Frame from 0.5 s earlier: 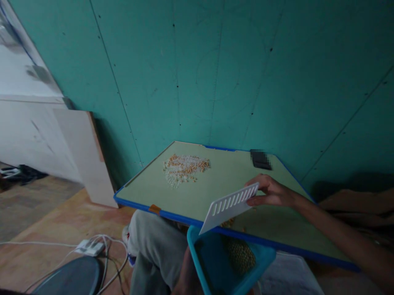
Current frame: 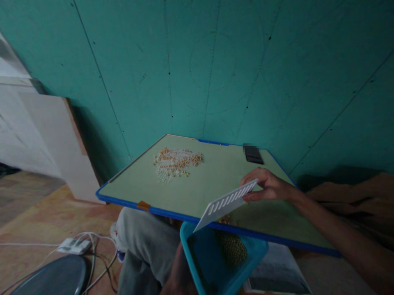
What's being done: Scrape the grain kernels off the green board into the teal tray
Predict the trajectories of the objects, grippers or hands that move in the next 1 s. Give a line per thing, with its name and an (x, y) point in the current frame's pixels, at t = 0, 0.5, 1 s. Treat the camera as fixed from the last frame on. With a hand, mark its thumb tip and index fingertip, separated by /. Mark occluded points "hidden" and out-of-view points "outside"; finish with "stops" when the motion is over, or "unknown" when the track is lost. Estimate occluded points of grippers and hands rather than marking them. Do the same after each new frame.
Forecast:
white slotted plastic scraper: (225, 204) (238, 181) (228, 200)
left hand: (200, 224)/(220, 229) (202, 224)/(222, 232) (201, 224)/(223, 239)
right hand: (243, 199)/(245, 200) (252, 188)/(255, 196) (243, 207)/(249, 218)

